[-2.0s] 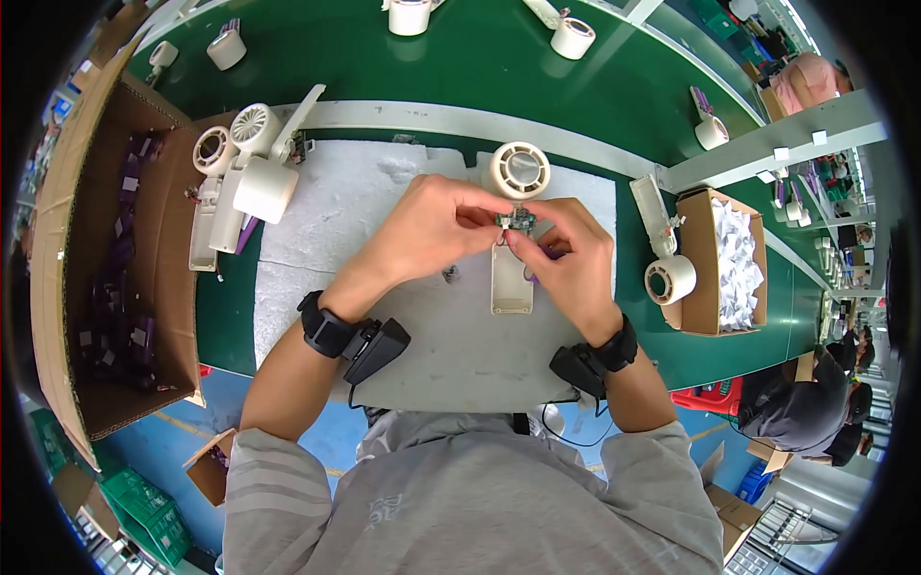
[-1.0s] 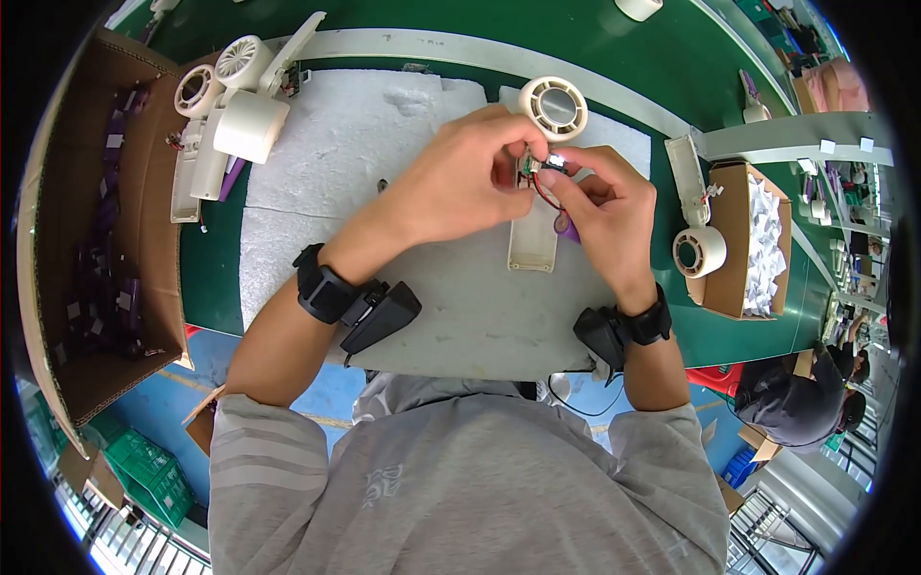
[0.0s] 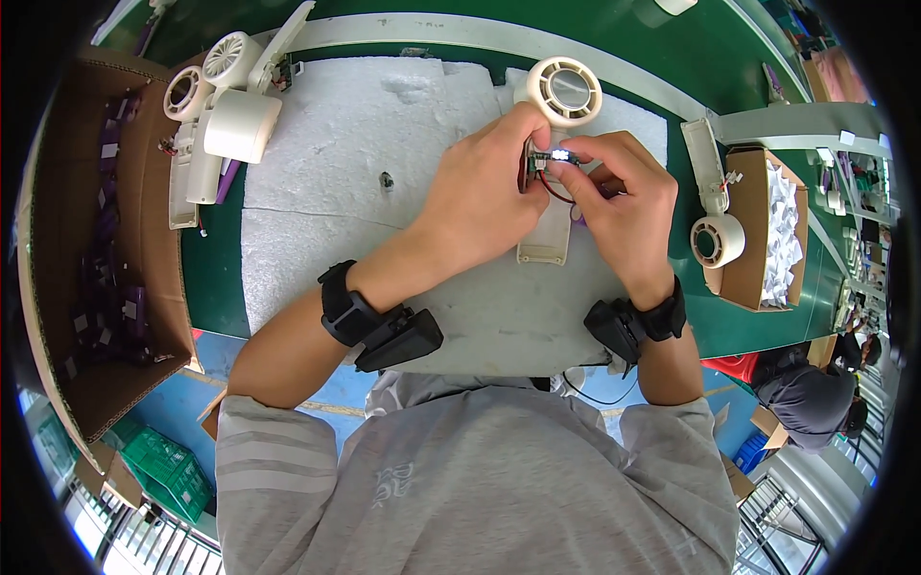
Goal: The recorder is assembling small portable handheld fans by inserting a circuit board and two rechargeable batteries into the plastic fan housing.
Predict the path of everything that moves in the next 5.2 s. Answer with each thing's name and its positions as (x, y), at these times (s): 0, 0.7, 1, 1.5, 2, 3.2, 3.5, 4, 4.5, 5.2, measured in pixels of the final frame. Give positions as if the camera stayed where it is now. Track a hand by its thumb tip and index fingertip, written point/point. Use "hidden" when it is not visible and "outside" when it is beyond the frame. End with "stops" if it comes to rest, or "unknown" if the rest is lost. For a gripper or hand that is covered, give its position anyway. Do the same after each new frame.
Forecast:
white handheld fan housing: (551, 161) (552, 160) (549, 152) (543, 131) (536, 135) (544, 134) (549, 135) (540, 137) (543, 149) (537, 141)
small green circuit board: (550, 160) (551, 166) (553, 156) (541, 135) (534, 141) (543, 138) (548, 138) (537, 142) (540, 157) (539, 148)
purple two-cell battery pack: (590, 204) (590, 209) (602, 193) (599, 180) stops
white handheld fan housing: (675, 4) (675, 4) (675, 4) (675, 4) (675, 4) (675, 4) (675, 4) (675, 4) (728, 23) outside
small white backing paper: hidden hidden hidden (618, 180) (620, 184) (601, 189) (607, 191) (706, 78) (698, 44) (698, 44)
left hand: (534, 187)/(535, 150) (538, 163)/(554, 156) (534, 157)/(561, 142) (520, 153)/(546, 130) (517, 157)/(543, 133) (525, 155)/(554, 131) (528, 156)/(558, 131) (524, 156)/(553, 132) (523, 172)/(554, 150) (519, 164)/(552, 140)
right hand: (556, 170)/(561, 146) (554, 177)/(569, 154) (570, 199)/(581, 142) (607, 199)/(617, 186) (606, 207)/(609, 200) (616, 205)/(618, 194) (615, 205)/(619, 201) (719, 100)/(721, 105) (733, 36)/(742, 35) outside

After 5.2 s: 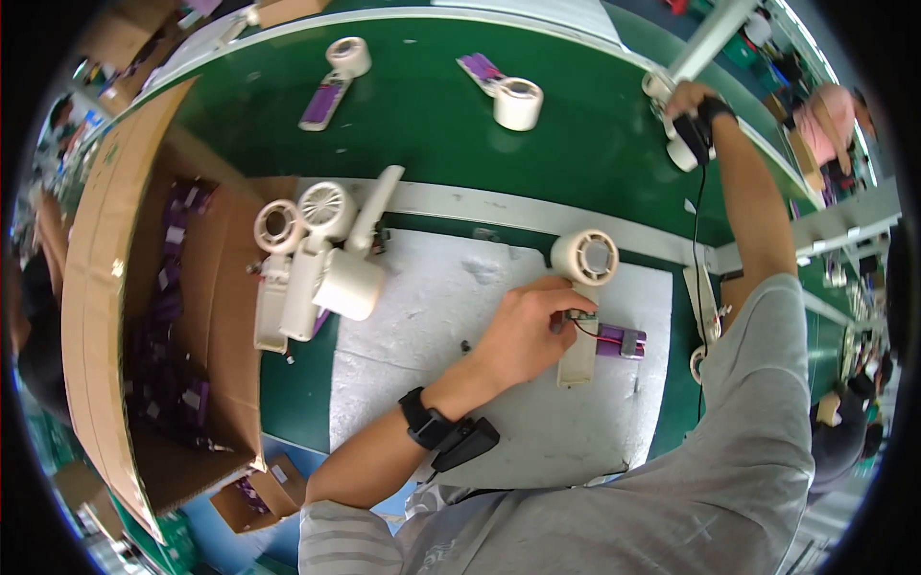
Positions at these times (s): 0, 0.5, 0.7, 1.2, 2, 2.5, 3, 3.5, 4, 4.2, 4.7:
white handheld fan housing: (580, 309) (566, 341) (580, 346) (588, 352) (582, 357) (569, 365) (565, 367) (562, 371) (569, 347) (570, 345) (555, 359)
purple two-cell battery pack: (620, 342) (620, 342) (620, 342) (620, 342) (625, 354) (605, 396) (575, 390) (579, 374) (578, 365) (579, 366) (563, 371)
white handheld fan housing: (676, 112) (667, 219) (696, 273) (695, 290) stops
white handheld fan housing: (659, 95) (641, 226) (686, 287) (660, 303) (681, 283) stops
left hand: (565, 327)/(591, 309) (573, 319)/(597, 302) (574, 316)/(598, 299) (571, 318)/(595, 298) (573, 317)/(594, 295) (583, 323)/(597, 298) (588, 315)/(596, 302) (588, 316)/(596, 308) (578, 318)/(594, 301) (579, 324)/(595, 302) (588, 351)/(598, 305)
right hand: (675, 98)/(680, 100) (667, 210)/(673, 189) (700, 293)/(709, 263) (675, 310)/(640, 294) (621, 357)/(611, 306) (615, 431)/(597, 332) (583, 401)/(582, 345) (589, 388)/(591, 343) (588, 388)/(588, 344) (587, 386)/(591, 347) (579, 382)/(596, 333)

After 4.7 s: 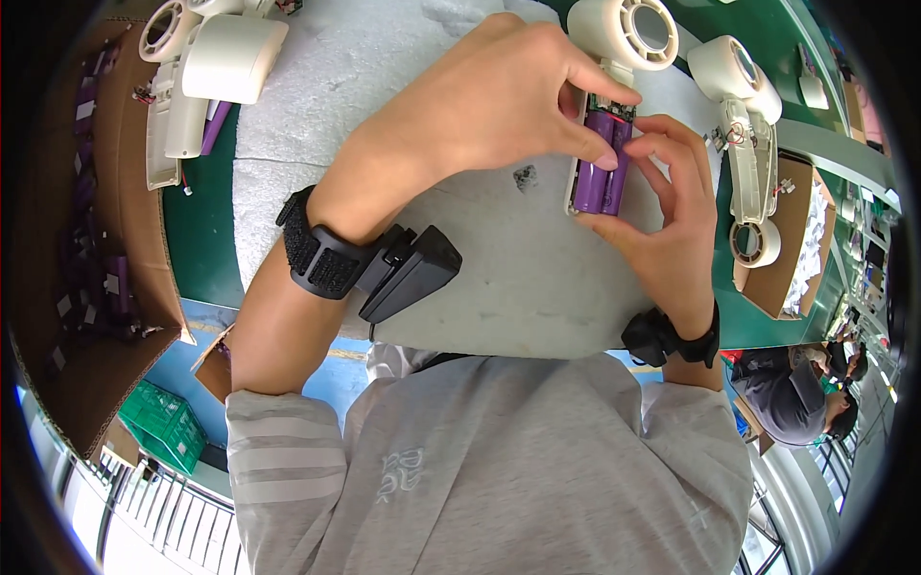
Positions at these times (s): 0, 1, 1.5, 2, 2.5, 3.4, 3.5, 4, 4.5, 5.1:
white handheld fan housing: (612, 98) (654, 139) (658, 28) hidden hidden hidden hidden hidden hidden hidden
small green circuit board: (612, 106) (616, 96) (637, 37) hidden hidden hidden hidden hidden hidden hidden
purple two-cell battery pack: (602, 164) (627, 201) (640, 107) hidden hidden hidden hidden hidden hidden hidden
white handheld fan housing: (738, 122) (738, 122) (738, 122) (737, 110) (673, 134) (688, 68) (688, 71) (635, 139) (665, 156) (665, 156)
small green circuit board: (717, 139) (717, 139) hidden hidden hidden hidden hidden hidden (592, 129) (590, 136)
purple two-cell battery pack: hidden hidden hidden hidden hidden hidden (163, 264) (891, 282) (669, 175) (638, 183)
left hand: (619, 159)/(635, 97) (591, 144)/(621, 93) (602, 98)/(628, 35) (608, 84)/(620, 48) (657, 140)/(651, 111) (631, 124)/(632, 113) (622, 127)/(623, 116) (625, 141)/(624, 133) (594, 159)/(608, 145) (586, 164)/(596, 133)
right hand: (590, 209)/(626, 141) (592, 210)/(615, 118) (612, 140)/(636, 64) (713, 127)/(753, 73) (685, 169)/(710, 80) (174, 251)/(154, 257) (172, 258)/(155, 255) (857, 271)/(849, 195) (623, 154)/(649, 143) (599, 164)/(623, 151)

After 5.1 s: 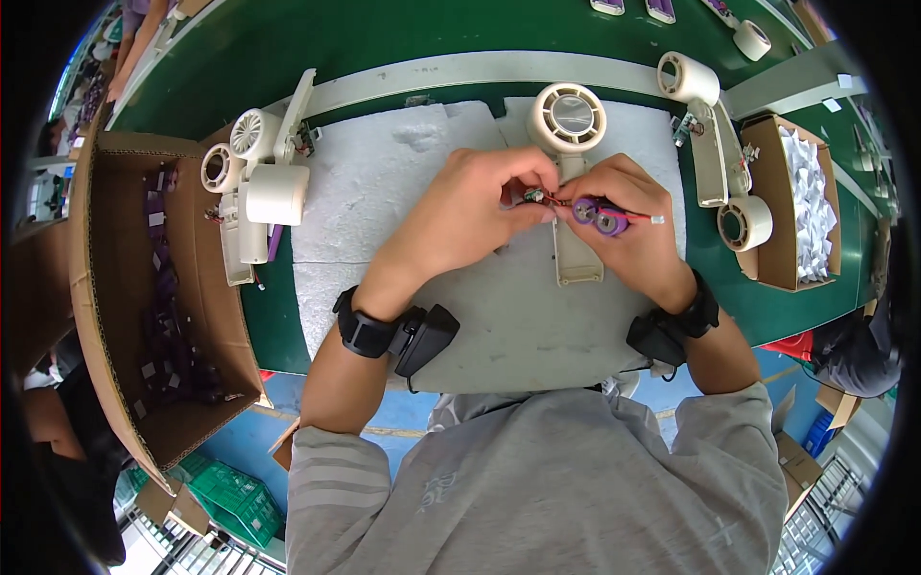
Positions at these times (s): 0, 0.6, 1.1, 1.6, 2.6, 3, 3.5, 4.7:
purple two-cell battery pack: (599, 217) (587, 224) (586, 222) (617, 212) (620, 230) (608, 231) (607, 233) (600, 234)
left hand: (549, 218)/(547, 189) (522, 214)/(548, 195) (541, 209)/(556, 195) (539, 215)/(546, 203) (561, 204)/(556, 198) (561, 191)/(549, 194) (531, 220)/(550, 185) (536, 216)/(556, 185)
right hand: (563, 213)/(574, 196) (564, 223)/(566, 206) (561, 221)/(566, 202) (568, 227)/(590, 208) (579, 206)/(578, 195) (569, 203)/(570, 191) (561, 216)/(557, 198) (565, 219)/(558, 209)

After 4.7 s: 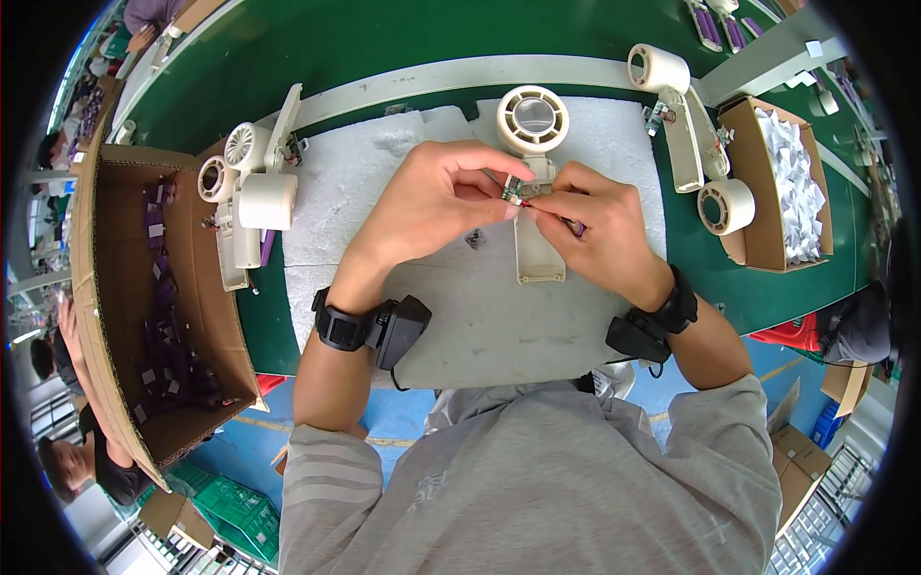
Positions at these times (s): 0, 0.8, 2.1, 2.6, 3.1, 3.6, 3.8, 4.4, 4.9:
white handheld fan housing: (537, 183) (537, 183) (537, 183) (536, 183) (534, 182) (534, 183) (533, 184) (529, 177) (520, 165)
small green circuit board: (515, 190) (526, 177) (539, 181) (536, 180) (531, 187) (528, 185) (530, 184) (538, 180) (520, 172)
purple two-cell battery pack: (576, 226) hidden (585, 198) (592, 190) (588, 202) (586, 205) (586, 204) (594, 219) (577, 191)
left hand: (510, 212)/(528, 180) (511, 199)/(540, 160) (523, 206)/(531, 171) (522, 209)/(529, 168) (524, 207)/(525, 174) (525, 202)/(521, 173) (524, 197)/(531, 169) (511, 186)/(541, 168) (499, 189)/(525, 162)
right hand: (540, 213)/(533, 204) (544, 209)/(537, 193) (538, 192)/(544, 161) (552, 187)/(557, 167) (549, 194)/(548, 174) (547, 187)/(545, 167) (546, 186)/(547, 166) (583, 242)/(563, 169) (601, 190)/(600, 174)

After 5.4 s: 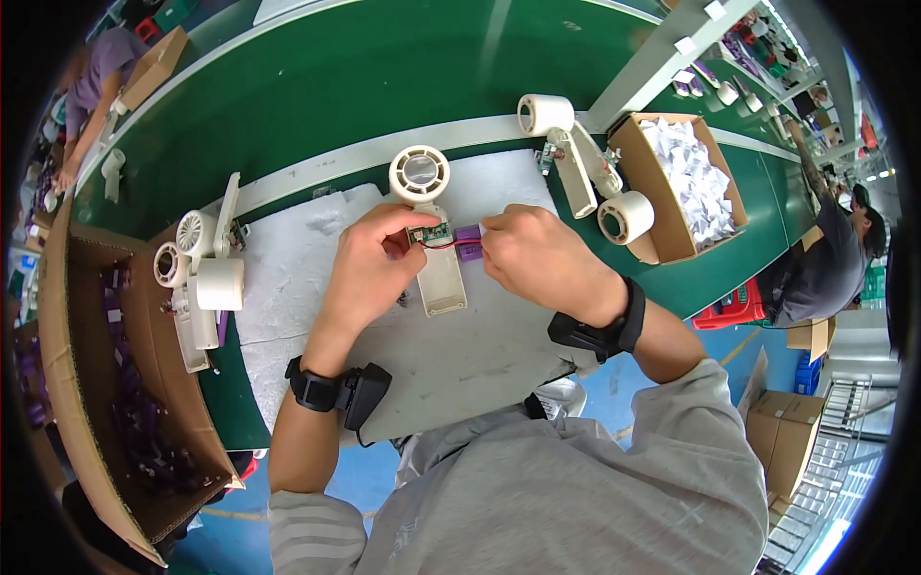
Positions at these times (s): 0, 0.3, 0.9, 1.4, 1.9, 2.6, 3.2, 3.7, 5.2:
purple two-cell battery pack: (478, 241) (480, 241) (482, 240) (490, 236) (489, 238) (487, 235) (492, 286) (483, 294) (456, 276)
left hand: (415, 251)/(433, 224) (417, 246)/(436, 219) (418, 245)/(437, 220) (421, 245)/(440, 219) (423, 247)/(443, 219) (423, 248)/(442, 217) (428, 254)/(443, 221) (440, 250)/(443, 219) (433, 243)/(442, 223)
right hand: (493, 255)/(501, 251) (495, 246)/(508, 243) (504, 243)/(504, 236) (551, 217)/(559, 207) (503, 233)/(503, 228) (498, 251)/(470, 212) (503, 294)/(447, 243) (511, 340)/(443, 268) (478, 311)/(452, 270)

